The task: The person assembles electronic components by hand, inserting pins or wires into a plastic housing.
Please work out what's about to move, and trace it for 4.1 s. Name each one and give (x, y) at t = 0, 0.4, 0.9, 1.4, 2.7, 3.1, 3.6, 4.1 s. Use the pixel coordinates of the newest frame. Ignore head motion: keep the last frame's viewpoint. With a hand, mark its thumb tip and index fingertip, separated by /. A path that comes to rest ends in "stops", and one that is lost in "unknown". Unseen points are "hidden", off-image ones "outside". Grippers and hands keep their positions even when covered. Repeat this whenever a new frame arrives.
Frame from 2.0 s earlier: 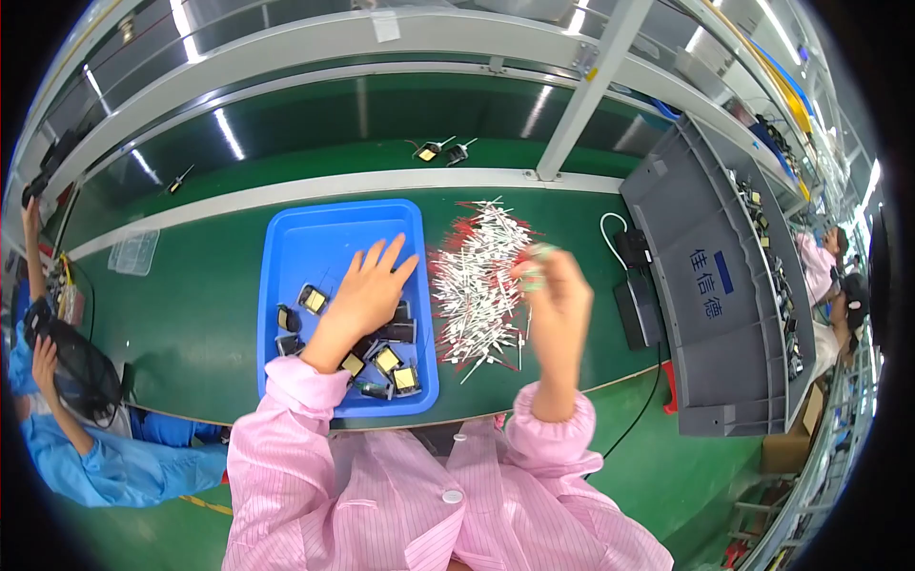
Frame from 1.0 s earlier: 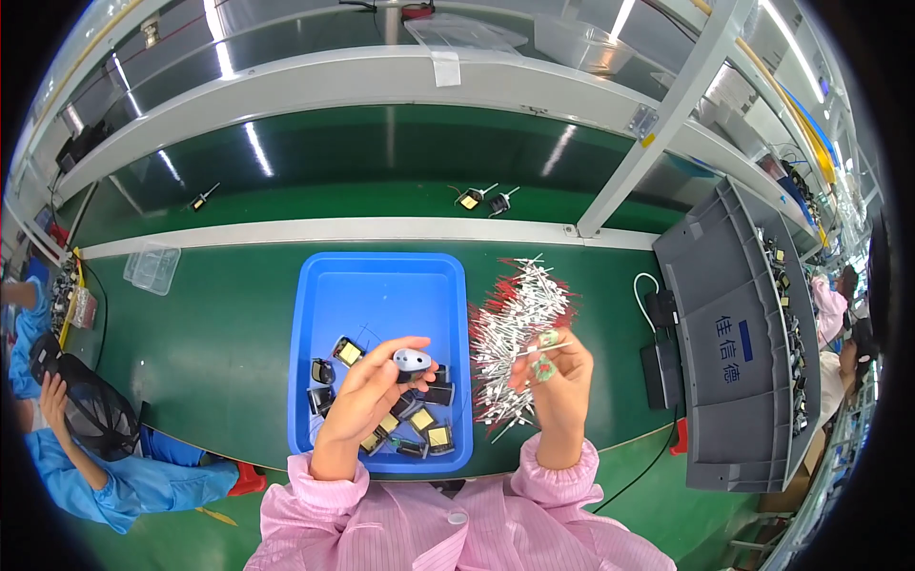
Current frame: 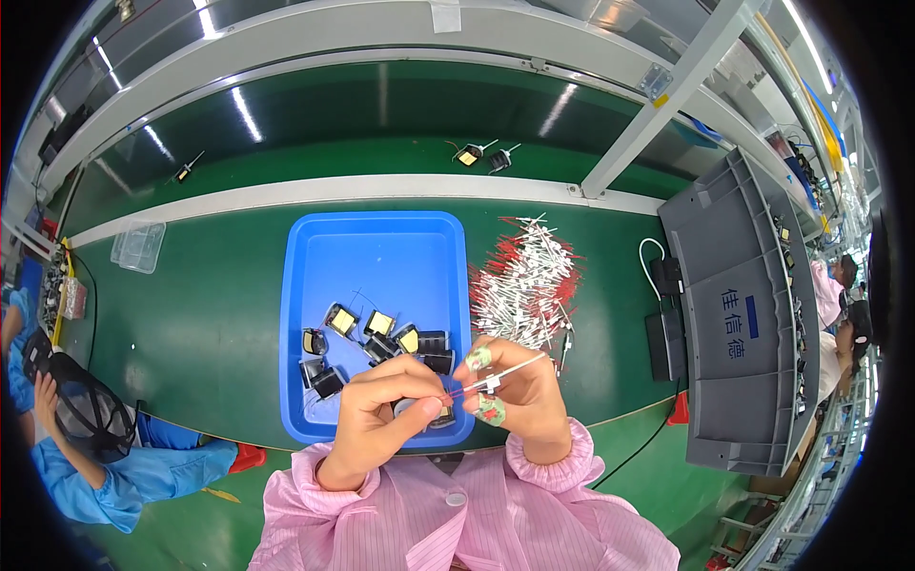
black component with grey end cap: (419, 408) (414, 415) (419, 394) (420, 387) (443, 422) (438, 424) (433, 420) (437, 406)
white pin with red wires: (500, 375) (506, 379) (513, 368) (528, 375) (522, 431) (506, 443) (489, 447) (484, 414)
left hand: (438, 403)/(448, 399) (446, 408)/(451, 400) (455, 420)/(423, 371) (455, 405)/(430, 357) (457, 446)/(449, 400) (453, 448)/(446, 404) (440, 441)/(442, 403) (449, 430)/(450, 379)
right hand: (468, 401)/(465, 376) (460, 406)/(461, 391) (479, 391)/(470, 378) (494, 394)/(486, 381) (475, 432)/(486, 421) (467, 432)/(478, 423) (461, 430)/(474, 425) (459, 418)/(471, 397)

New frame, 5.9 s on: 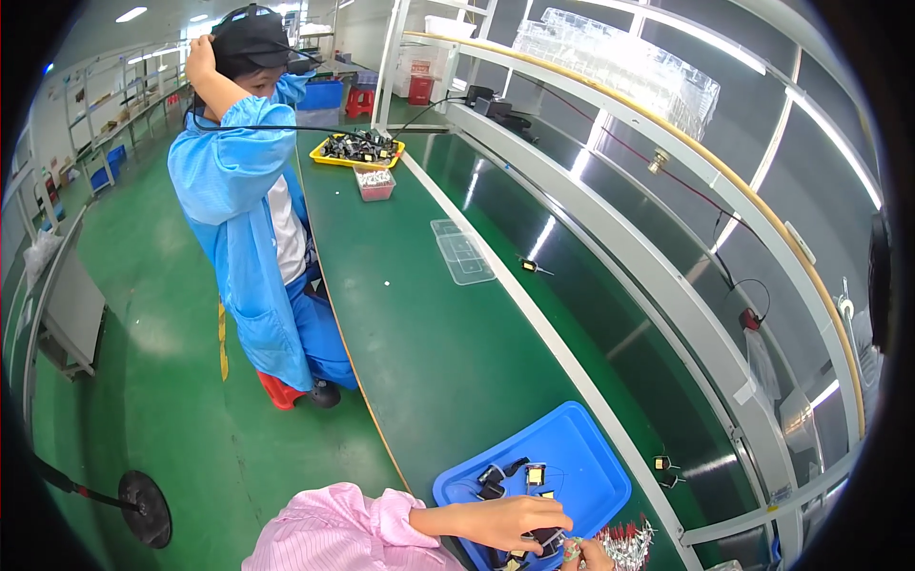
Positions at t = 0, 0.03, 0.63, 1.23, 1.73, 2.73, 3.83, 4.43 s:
black component with grey end cap: (548, 538) (547, 540) (578, 527) (574, 543) (571, 545) (653, 449) stops
white pin with red wires: (569, 542) (569, 544) (581, 540) (575, 557) (570, 559) (657, 464) stops
black component with grey end cap: (545, 496) (545, 496) (545, 496) (545, 496) (545, 496) (545, 496) (556, 490) (532, 543)
white pin with red wires: hidden hidden hidden hidden hidden hidden (589, 557) (566, 568)
left hand: (538, 551)/(569, 526) (538, 553)/(570, 527) (541, 541)/(566, 527) (539, 553)/(560, 537) (536, 552)/(562, 541) (524, 509)/(544, 497) (551, 478)/(546, 481) (560, 543)/(552, 552)
right hand: (570, 549)/(572, 542) (571, 551)/(573, 544) (564, 558)/(570, 552) outside/(555, 562) outside/(552, 562) (643, 471)/(647, 467) (584, 566)/(590, 559) (560, 570)/outside

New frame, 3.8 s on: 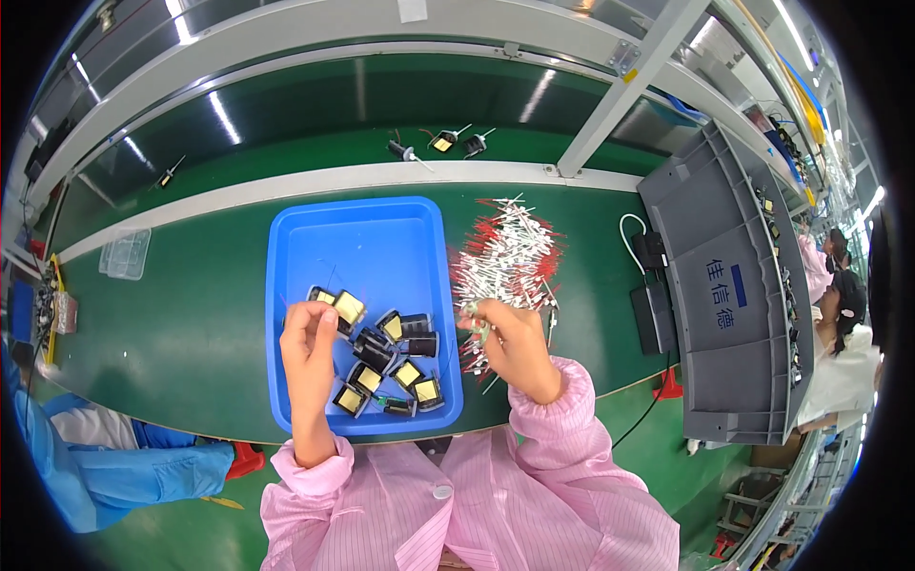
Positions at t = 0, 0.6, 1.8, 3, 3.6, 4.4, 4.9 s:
black component with grey end cap: (349, 308) (367, 403) (371, 392) (403, 411) (402, 425) stops
white pin with red wires: (470, 313) (440, 376) (460, 353) (489, 396) (490, 427) (474, 439) (448, 440)
left hand: (325, 311)/(329, 315) (388, 373)/(404, 380) (402, 379)/(396, 386) (418, 413)/(394, 394) (421, 429)/(395, 403) (418, 431)/(396, 406) (418, 422)/(397, 403)
right hand: (478, 324)/(472, 315) (440, 382)/(445, 379) (420, 381)/(421, 370) (435, 415)/(439, 403) (435, 425)/(449, 420) (424, 429)/(446, 424) (415, 426)/(429, 413)

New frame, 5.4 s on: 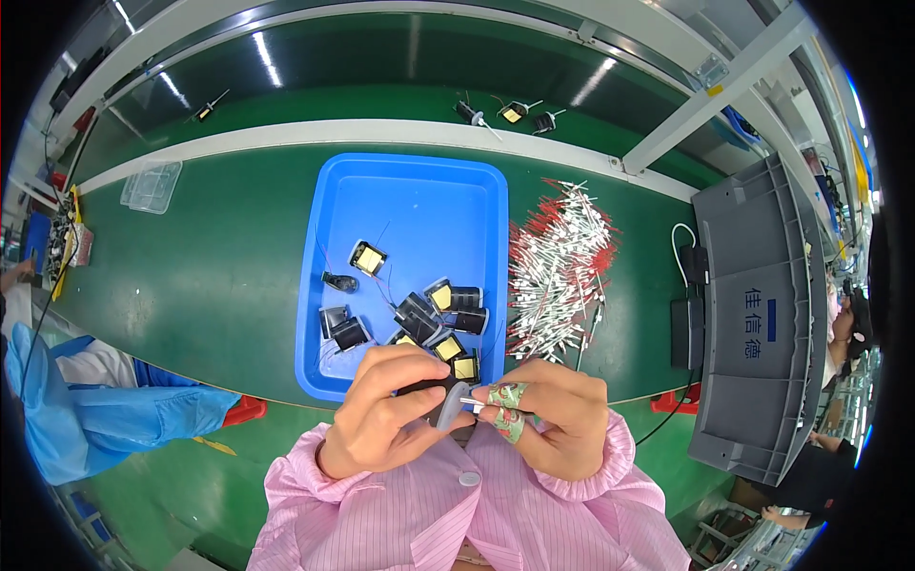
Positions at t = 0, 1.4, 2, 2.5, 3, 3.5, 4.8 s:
black component with grey end cap: (446, 404) (439, 369) (454, 359) (400, 333) (413, 83) stops
white pin with red wires: (475, 404) (459, 377) (454, 349) (450, 326) (438, 96) (429, 94) (429, 94)
left hand: (472, 416)/(445, 391) (419, 372)/(423, 340) (440, 366)/(440, 338) (406, 353)/(372, 292) (341, 371)/(325, 345) (395, 344)/(404, 312) (262, 331)/(237, 304)
right hand: (482, 415)/(481, 396) (477, 375)/(481, 374) (472, 378)/(467, 365) (460, 325)/(467, 323) (438, 91)/(436, 98) (543, 278)/(533, 252) (595, 257)/(600, 251)

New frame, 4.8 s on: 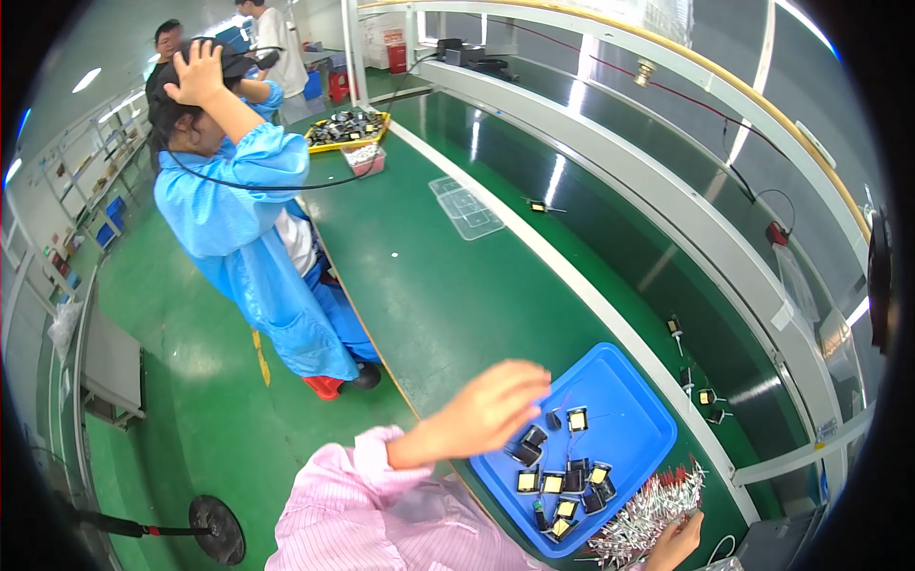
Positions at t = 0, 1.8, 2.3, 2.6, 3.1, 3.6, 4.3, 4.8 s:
white pin with red wires: hidden hidden hidden (653, 505) (644, 513) (630, 502) (619, 504) (617, 499)
right hand: (681, 517)/(686, 516) (686, 519)/(695, 517) (661, 554)/(671, 547) (655, 507)/(664, 508) (641, 508)/(644, 508) (637, 492)/(641, 489) (619, 491)/(624, 480) (613, 489)/(613, 485)

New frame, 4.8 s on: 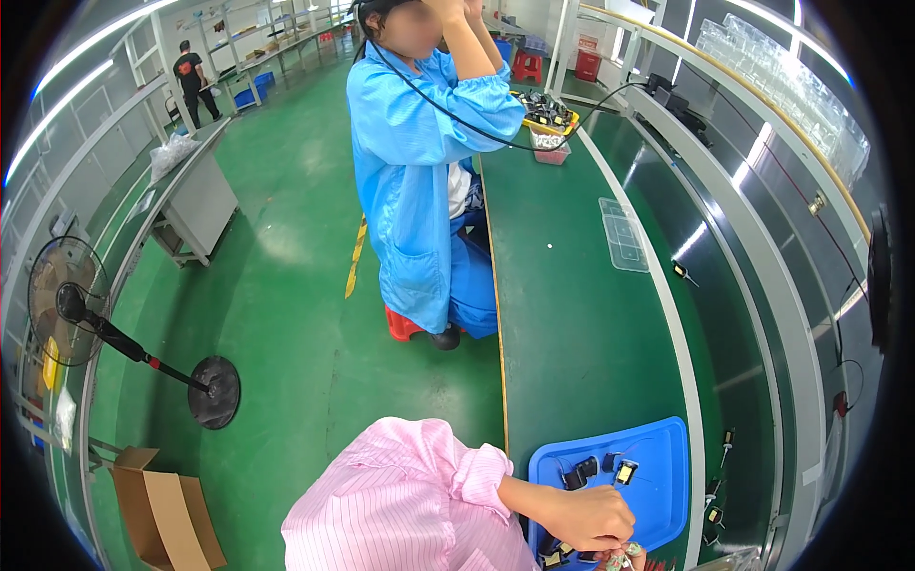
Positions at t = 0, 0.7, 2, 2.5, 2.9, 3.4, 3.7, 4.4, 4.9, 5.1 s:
white pin with red wires: (623, 555) (622, 553) (626, 555) (627, 559) (628, 562) (628, 566) (626, 543) (627, 558) outside outside
left hand: (612, 545)/(603, 542) (606, 543)/(598, 541) (612, 542)/(605, 539) (572, 515)/(605, 503) (579, 517)/(585, 511) (590, 514)/(608, 509) (624, 522)/(628, 544) (600, 471)/(607, 489) (609, 465)/(616, 479) (609, 462)/(616, 476)
right hand: (624, 545)/(623, 542) (608, 547)/(601, 549) (612, 548)/(614, 547) (618, 555)/(625, 558) (631, 557)/(640, 558) (619, 553)/(627, 553) (621, 530)/(622, 532) (623, 545)/(621, 550) outside outside

